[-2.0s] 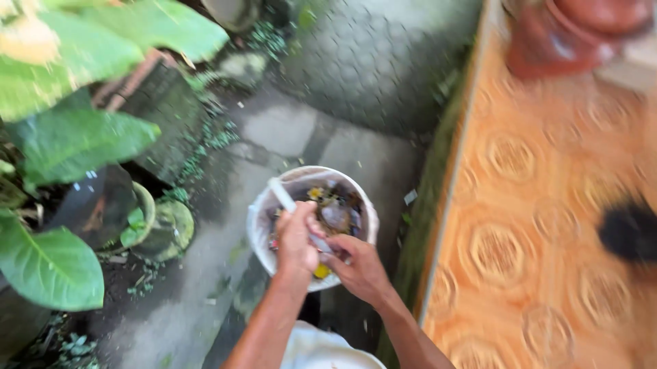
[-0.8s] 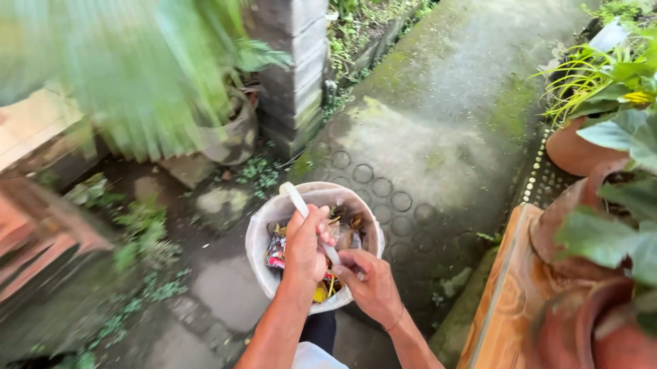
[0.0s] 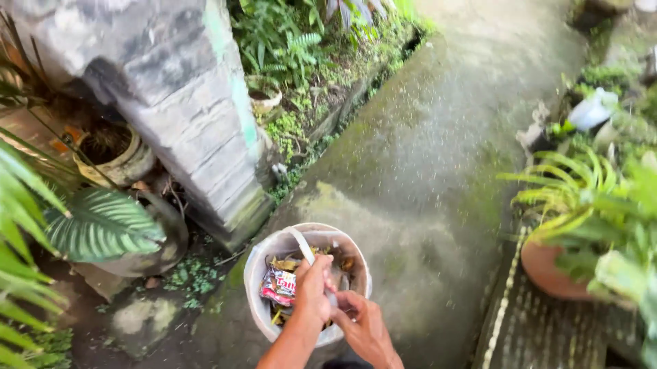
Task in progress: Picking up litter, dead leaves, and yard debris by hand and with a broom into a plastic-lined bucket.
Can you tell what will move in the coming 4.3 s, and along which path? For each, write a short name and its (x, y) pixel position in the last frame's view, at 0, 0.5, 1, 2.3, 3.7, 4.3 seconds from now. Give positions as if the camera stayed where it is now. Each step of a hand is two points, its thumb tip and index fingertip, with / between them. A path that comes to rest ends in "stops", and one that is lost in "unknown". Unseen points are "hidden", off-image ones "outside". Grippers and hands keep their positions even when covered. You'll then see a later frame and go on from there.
white plastic-lined bucket: (308, 284) (365, 180) (361, 88) outside outside outside
left hand: (330, 259)/(324, 262) (375, 148)/(369, 153) (387, 50)/(380, 58) outside outside outside
right hand: (332, 313)/(332, 304) (383, 202)/(378, 196) (397, 108)/(392, 104) outside outside outside

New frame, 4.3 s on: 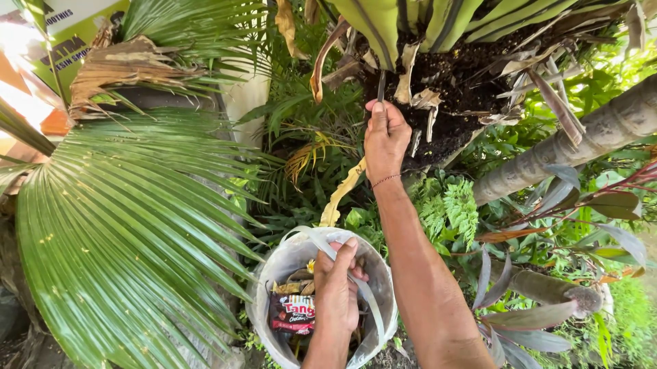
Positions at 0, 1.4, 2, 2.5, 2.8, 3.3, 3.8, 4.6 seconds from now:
white plastic-lined bucket: (323, 299) (307, 309) (308, 314) (299, 325) (281, 323) (285, 332) (321, 333) outside
pale dried leaf scrap: (407, 74) (410, 61) (407, 84) (316, 241) outside stops
curled brown dead leaf: (323, 57) (323, 57) (323, 57) (323, 57) (317, 83) hidden hidden outside
left hand: (350, 244)/(343, 248) (342, 265)/(333, 269) (345, 266)/(335, 269) (329, 277)/(321, 282) (323, 274)/(313, 279) (311, 292)/(305, 295) (313, 296)/(312, 302) outside
right hand: (377, 105)/(366, 109) (394, 73)/(416, 61) (410, 90)/(396, 105) (333, 231)/(327, 216) (329, 69)/(330, 71) (348, 126)/(351, 130) (349, 156)/(347, 152) outside

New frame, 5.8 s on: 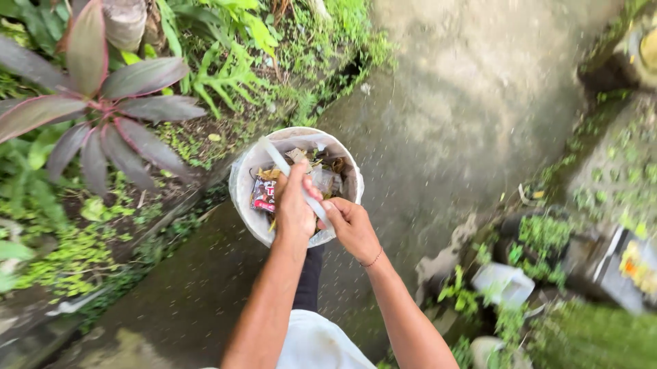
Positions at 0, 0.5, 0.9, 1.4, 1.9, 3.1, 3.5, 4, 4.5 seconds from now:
white plastic-lined bucket: (296, 188) (334, 100) (338, 71) (297, 62) (288, 60) (296, 70) stops
long reddish-brown dead leaf: hidden hidden (275, 55) (275, 55) (275, 55) hidden hidden (289, 46) (289, 68)
left hand: (302, 161)/(300, 172) (349, 80)/(343, 89) (335, 55)/(334, 63) (305, 55)/(306, 62) (293, 53)/(293, 57) (292, 67)/(285, 71) (292, 73)/(284, 79) (290, 74)/(282, 77) (292, 63)/(286, 67)
right hand: (324, 205)/(319, 216) (376, 119)/(369, 113) (370, 77)/(364, 74) (340, 50)/(333, 49) (312, 58)/(307, 60) (264, 43)/(265, 47) (291, 38)/(289, 41) (293, 8)/(288, 23) unknown

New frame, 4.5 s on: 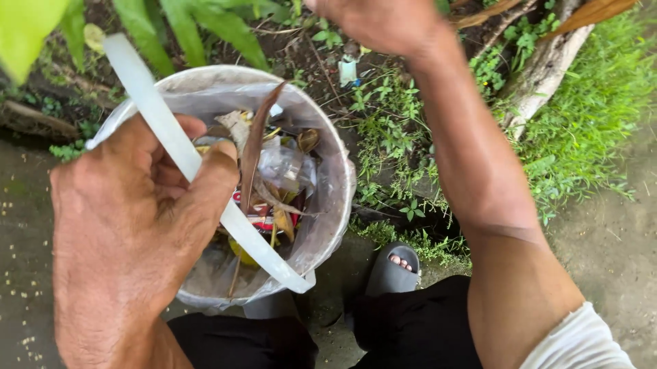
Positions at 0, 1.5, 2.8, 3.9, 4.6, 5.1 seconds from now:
white plastic-lined bucket: (224, 187) (239, 166) (229, 170) (212, 189) (207, 236) (218, 243)
thin dry twigs: (324, 70) (356, 45) (306, 27) (294, 14) hidden hidden
left hand: (219, 151)/(198, 131) (263, 144)/(247, 133) (253, 153)/(250, 140) (233, 147)/(221, 122) (218, 129)/(215, 120) (309, 132)/(293, 112)

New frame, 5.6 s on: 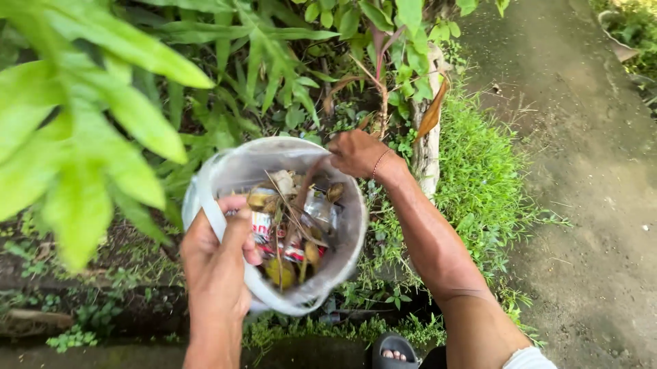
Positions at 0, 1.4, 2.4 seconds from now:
white plastic-lined bucket: (275, 225) (270, 202) (267, 203)
left hand: (243, 215)/(239, 202) (264, 218)/(255, 207) (263, 216)/(254, 206)
right hand: (333, 160)/(336, 157) (386, 133)/(388, 134) (392, 136)/(393, 137)

